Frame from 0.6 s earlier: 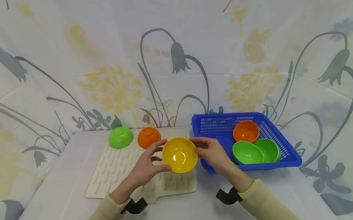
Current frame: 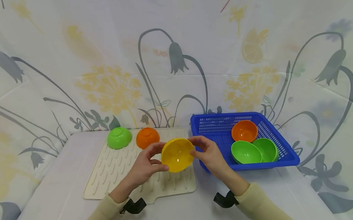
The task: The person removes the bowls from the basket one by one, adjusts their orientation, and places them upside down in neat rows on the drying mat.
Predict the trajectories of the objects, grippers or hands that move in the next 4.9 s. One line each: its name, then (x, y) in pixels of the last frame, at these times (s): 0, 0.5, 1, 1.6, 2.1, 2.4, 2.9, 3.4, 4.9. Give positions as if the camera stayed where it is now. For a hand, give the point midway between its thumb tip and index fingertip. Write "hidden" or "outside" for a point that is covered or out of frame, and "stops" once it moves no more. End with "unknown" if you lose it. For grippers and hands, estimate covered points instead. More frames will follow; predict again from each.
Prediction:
yellow plastic bowl: (178, 155) (175, 153) (175, 153) (175, 152) (173, 153) (170, 155) (166, 152) (168, 147) (173, 137)
left hand: (170, 155) (169, 154) (171, 155) (171, 152) (170, 153) (169, 154) (165, 152) (167, 146) (171, 137)
right hand: (190, 146) (186, 143) (186, 143) (187, 143) (185, 144) (182, 146) (176, 148) (178, 145) (180, 139)

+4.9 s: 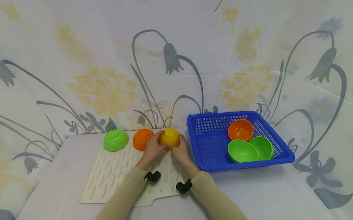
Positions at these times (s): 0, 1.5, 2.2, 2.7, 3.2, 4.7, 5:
green plastic bowl: (243, 152) (243, 152) (243, 152) (243, 152) (243, 152) (227, 142) (224, 141)
right hand: (177, 140) (176, 126) (216, 116) (230, 135) (233, 141) (229, 131) (228, 130)

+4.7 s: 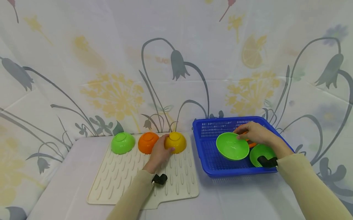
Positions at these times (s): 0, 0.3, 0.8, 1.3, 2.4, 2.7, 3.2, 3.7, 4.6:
green plastic bowl: (233, 146) (229, 144) (225, 149) (214, 159) (190, 168) (187, 168) (185, 167) (182, 165) (178, 162)
left hand: (173, 141) (173, 141) (172, 141) (172, 144) (184, 165) (181, 166) (177, 165) (173, 165) (170, 166)
right hand: (235, 136) (233, 135) (229, 138) (219, 146) (198, 155) (196, 156) (195, 156) (195, 155) (191, 154)

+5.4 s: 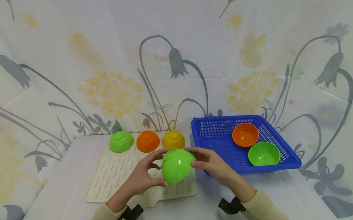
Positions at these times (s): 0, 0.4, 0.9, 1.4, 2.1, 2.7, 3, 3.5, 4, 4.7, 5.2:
green plastic bowl: (178, 165) (178, 168) (174, 167) (168, 166) (147, 165) (123, 165) (116, 167) (112, 167) stops
left hand: (170, 165) (172, 167) (169, 167) (164, 166) (145, 166) (122, 165) (117, 164) (113, 164) stops
right hand: (189, 154) (189, 156) (187, 158) (178, 162) (158, 160) (135, 163) (128, 166) (123, 169) (127, 163) (164, 132) (214, 120)

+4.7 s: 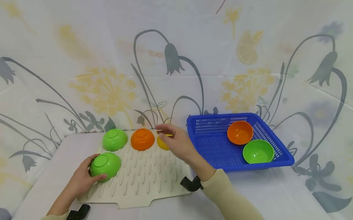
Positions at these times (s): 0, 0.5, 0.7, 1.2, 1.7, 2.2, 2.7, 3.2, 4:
orange plastic bowl: (240, 133) (240, 133) (240, 133) (240, 133) (241, 133) (240, 134) (238, 130) (234, 129) (220, 139)
right hand: (159, 131) (210, 118) (229, 117) (250, 127) (251, 127) (248, 127) (247, 124) (243, 123) (228, 131)

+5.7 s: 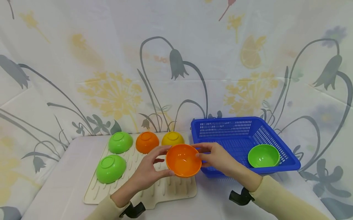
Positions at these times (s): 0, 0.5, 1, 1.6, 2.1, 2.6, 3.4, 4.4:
orange plastic bowl: (184, 161) (183, 161) (181, 161) (176, 160) (178, 163) (177, 166) (172, 168) (158, 168)
left hand: (176, 159) (173, 158) (172, 161) (169, 164) (172, 169) (170, 164) (168, 166) (157, 164)
right hand: (195, 151) (194, 151) (194, 154) (191, 157) (189, 156) (189, 158) (183, 162) (166, 162)

